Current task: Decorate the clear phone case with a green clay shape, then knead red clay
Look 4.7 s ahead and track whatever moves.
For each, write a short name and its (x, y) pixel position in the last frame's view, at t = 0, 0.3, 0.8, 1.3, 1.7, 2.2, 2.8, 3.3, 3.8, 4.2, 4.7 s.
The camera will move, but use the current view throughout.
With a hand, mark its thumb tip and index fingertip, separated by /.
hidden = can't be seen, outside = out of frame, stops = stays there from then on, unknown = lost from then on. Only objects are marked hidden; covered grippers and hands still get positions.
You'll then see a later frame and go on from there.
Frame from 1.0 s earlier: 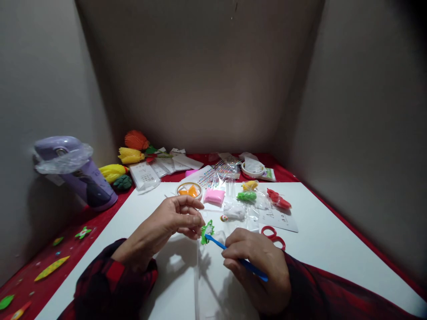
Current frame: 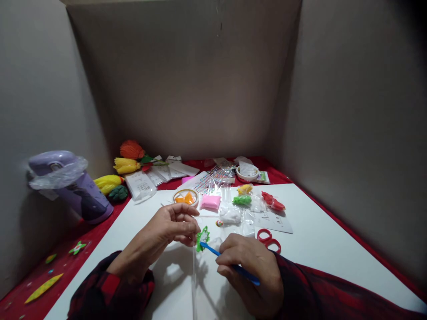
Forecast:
blue sculpting tool: (230, 263) (231, 265) (232, 261) (235, 241) (239, 229) (239, 229) (247, 213) (247, 197) (240, 203) (242, 195) (237, 209)
left hand: (199, 227)/(198, 215) (198, 227)/(197, 216) (196, 228)/(196, 216) (194, 228)/(195, 218) (194, 234)/(195, 234) (187, 230)/(189, 231) (181, 211)/(176, 221) (184, 206)/(176, 214) (185, 204)/(185, 211) (187, 203)/(183, 218) (182, 202)/(180, 211)
right hand: (224, 264)/(218, 270) (224, 266)/(219, 272) (227, 261)/(221, 270) (231, 240)/(230, 253) (235, 224)/(234, 236) (239, 225)/(231, 231) (243, 213)/(236, 211) (243, 201)/(236, 199) (237, 207)/(234, 211) (240, 203)/(237, 206) (240, 215)/(240, 222)

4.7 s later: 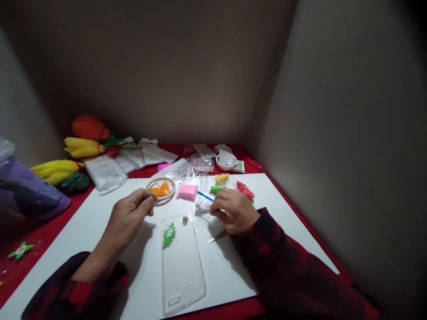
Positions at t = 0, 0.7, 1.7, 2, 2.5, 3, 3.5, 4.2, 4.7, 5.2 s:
blue sculpting tool: (213, 201) (209, 207) (220, 195) (214, 202) (215, 200) (214, 199) (215, 194) (221, 200) (221, 200) (216, 206)
left hand: (155, 197)/(153, 206) (153, 195)/(152, 205) (153, 196)/(152, 205) (153, 195)/(153, 204) (154, 196)/(155, 203) (165, 200)/(166, 206) (206, 212)/(208, 213) (199, 200)/(199, 212) (190, 198)/(185, 213) (158, 192)/(154, 205)
right hand: (215, 207)/(214, 214) (213, 215)/(212, 218) (217, 204)/(219, 209) (215, 210)/(216, 214) (218, 211)/(218, 215) (211, 211)/(210, 212) (207, 207)/(212, 205) (214, 200)/(213, 200) (214, 201)/(212, 201) (210, 211)/(208, 209)

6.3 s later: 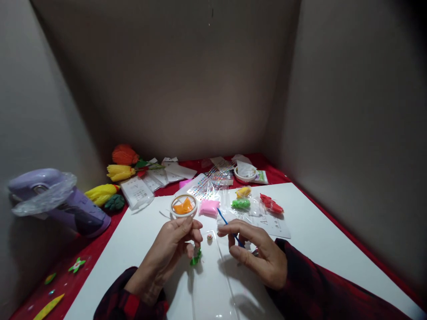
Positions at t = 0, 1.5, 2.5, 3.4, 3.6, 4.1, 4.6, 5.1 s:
left hand: (198, 217)/(203, 229) (193, 217)/(187, 232) (186, 214)/(182, 225) (191, 217)/(188, 226) (194, 219)/(188, 229) (200, 223)/(195, 231) (201, 231)/(201, 234) (197, 253)/(198, 253)

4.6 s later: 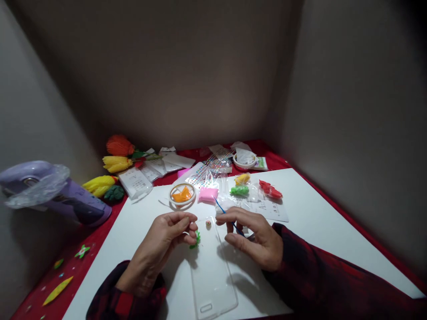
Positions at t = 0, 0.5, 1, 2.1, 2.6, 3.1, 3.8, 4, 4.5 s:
blue sculpting tool: (228, 216) (228, 218) (229, 219) (230, 218) (220, 229) (217, 260) (212, 258) stops
left hand: (197, 218)/(198, 221) (194, 239)/(195, 238) (190, 241)/(193, 246) (194, 238)/(196, 241) (185, 231)/(189, 233) (183, 231)/(189, 228) stops
right hand: (227, 235)/(216, 223) (227, 237)/(216, 224) (228, 238)/(217, 225) (229, 238)/(217, 224) (226, 255)/(212, 226) (215, 266)/(205, 266) (209, 267)/(199, 267) stops

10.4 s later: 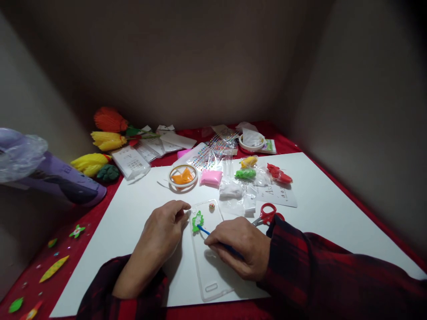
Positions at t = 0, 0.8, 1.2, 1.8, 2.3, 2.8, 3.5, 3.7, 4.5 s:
blue sculpting tool: (220, 242) (218, 241) (219, 240) (219, 241) (219, 241) (219, 240) (226, 239) (227, 230) (233, 223)
left hand: (186, 213)/(190, 211) (184, 214)/(189, 211) (184, 214)/(189, 211) (183, 214)/(189, 211) (184, 214)/(189, 210) (185, 214)/(189, 210) (183, 213)/(187, 210) (177, 210)/(179, 212) (175, 200)/(173, 204)
right hand: (217, 247)/(207, 250) (216, 245)/(207, 248) (216, 245)/(207, 246) (215, 244)/(206, 246) (215, 245)/(206, 246) (216, 246)/(207, 247) (224, 242)/(213, 243) (224, 237)/(217, 238) (231, 235)/(224, 233)

